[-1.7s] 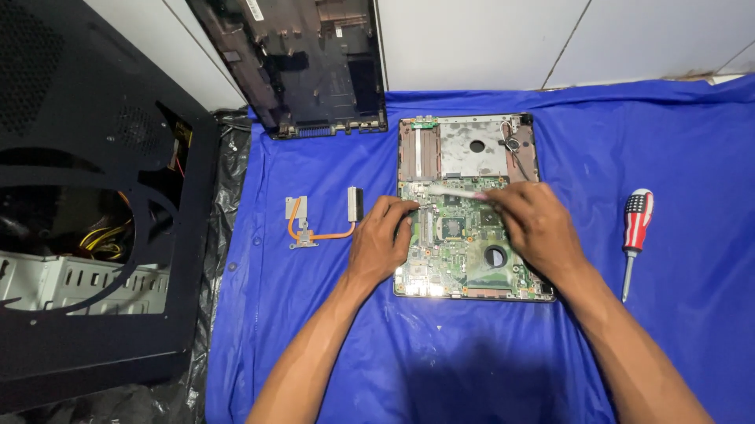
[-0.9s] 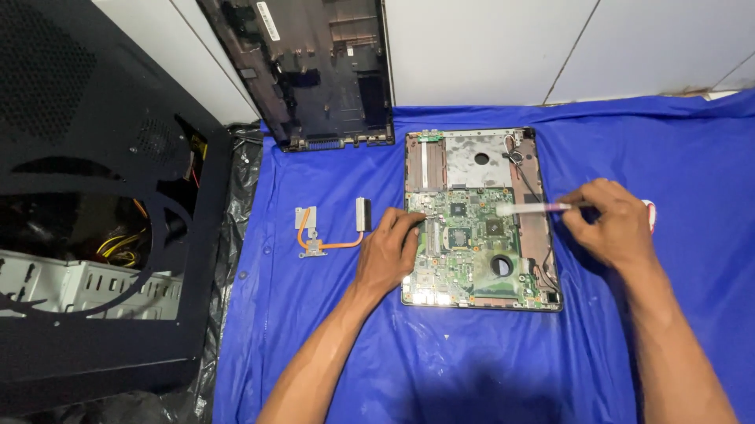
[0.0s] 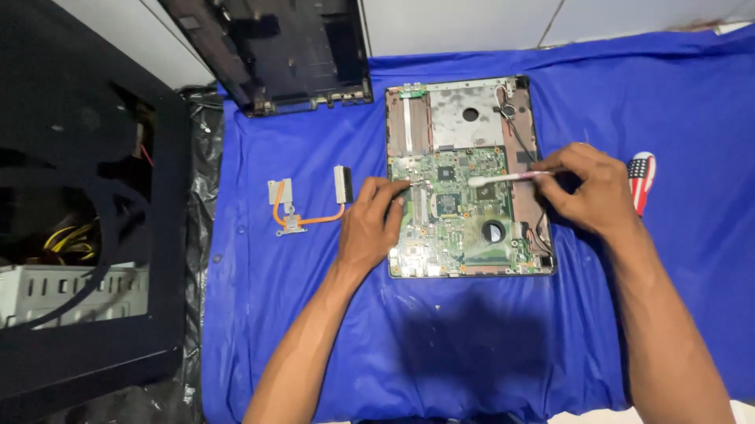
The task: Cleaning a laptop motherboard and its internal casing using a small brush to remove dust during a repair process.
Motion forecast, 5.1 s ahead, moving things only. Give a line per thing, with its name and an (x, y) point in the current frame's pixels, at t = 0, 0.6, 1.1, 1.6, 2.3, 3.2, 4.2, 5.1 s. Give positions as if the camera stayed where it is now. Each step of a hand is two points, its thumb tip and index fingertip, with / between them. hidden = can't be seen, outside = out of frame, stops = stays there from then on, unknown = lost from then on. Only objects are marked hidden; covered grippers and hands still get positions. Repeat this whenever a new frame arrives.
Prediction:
white and pink toothbrush: (517, 177) (550, 183) (541, 169) (519, 178) (513, 166) (510, 180) (489, 177) (495, 155)
left hand: (398, 200)/(406, 183) (399, 200)/(406, 182) (391, 202)/(389, 182) (392, 207)/(395, 188) (378, 211)/(381, 189) (348, 226)/(337, 198) (401, 224)/(391, 193) (422, 243)/(414, 197)
right hand: (540, 175)/(539, 172) (563, 152)/(586, 173) (553, 150)/(579, 171) (534, 171)/(547, 175) (531, 167)/(543, 165) (528, 174)/(539, 174) (512, 176)/(517, 174) (525, 167)/(525, 158)

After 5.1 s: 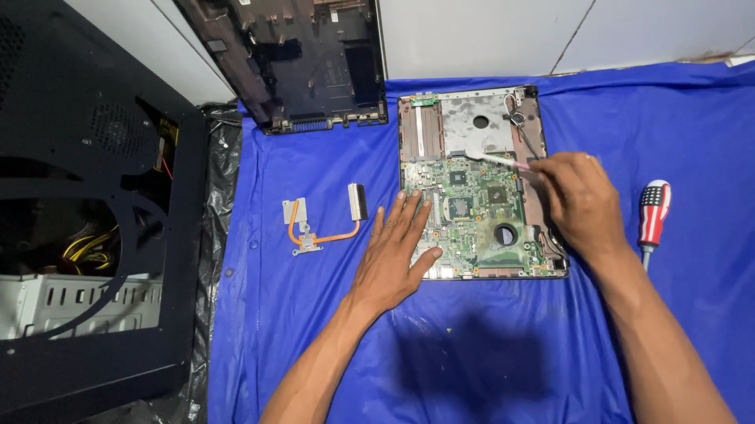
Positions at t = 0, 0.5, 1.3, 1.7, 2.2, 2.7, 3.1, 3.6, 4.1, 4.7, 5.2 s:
white and pink toothbrush: (510, 163) (535, 167) (564, 181) (569, 184) (566, 180) (566, 180) (553, 194) (537, 206) (539, 200) (508, 222) (496, 225)
right hand: (541, 173)/(540, 164) (576, 171)/(568, 165) (602, 181)/(594, 176) (603, 182)/(598, 176) (600, 178)/(593, 174) (597, 178)/(594, 175) (587, 183)/(583, 184) (551, 184)/(566, 194) (556, 173)/(570, 180) (515, 197)/(526, 196) (507, 196)/(518, 193)

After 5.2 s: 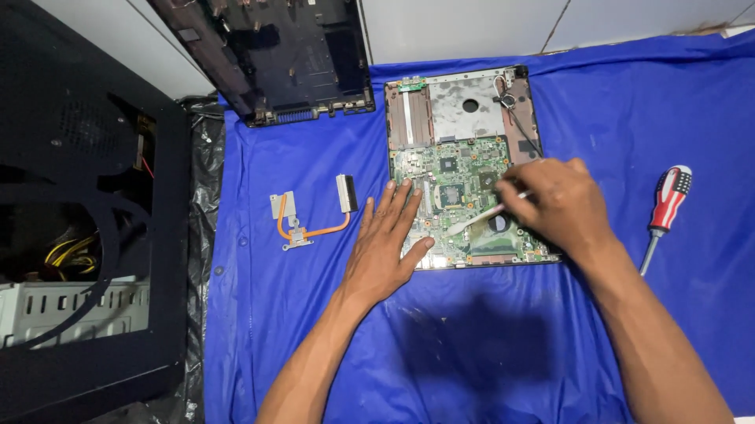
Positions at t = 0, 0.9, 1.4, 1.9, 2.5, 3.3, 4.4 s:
white and pink toothbrush: (487, 213) (478, 233) (488, 232) (506, 231) (565, 224) (574, 226) (524, 219)
right hand: (499, 183)/(510, 180) (494, 196)/(504, 196) (493, 198)/(500, 196) (518, 198)/(513, 191) (579, 185)/(567, 182) (586, 192)/(583, 195) (552, 168)/(545, 165)

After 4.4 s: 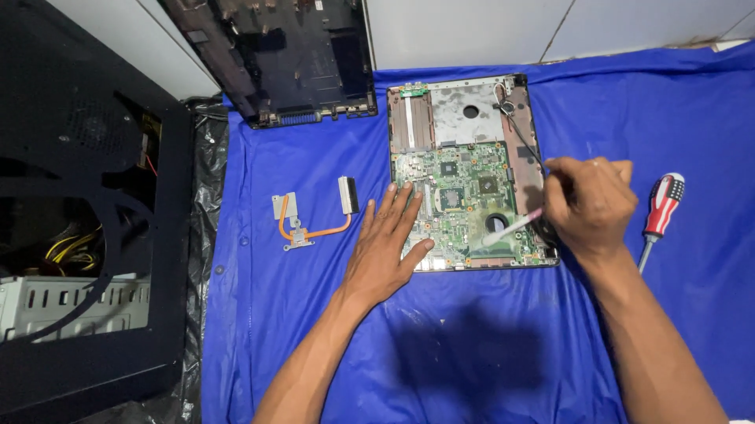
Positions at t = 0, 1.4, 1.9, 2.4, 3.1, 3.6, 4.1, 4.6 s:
white and pink toothbrush: (523, 223) (446, 252) (444, 247) (440, 225) (457, 226) (440, 229) (443, 194) (446, 189)
left hand: (433, 243)/(421, 195) (407, 230)/(410, 200) (404, 230)/(410, 202) (375, 229)/(406, 206) (381, 232)/(403, 204) (378, 231)/(401, 203) (378, 229)/(391, 191) (379, 227)/(393, 190)
right hand: (550, 173)/(544, 170) (452, 208)/(463, 184) (448, 219)/(455, 208) (449, 209)/(463, 195) (475, 206)/(502, 222) (452, 233)/(481, 226) (454, 208)/(459, 199) (473, 199)/(469, 191)

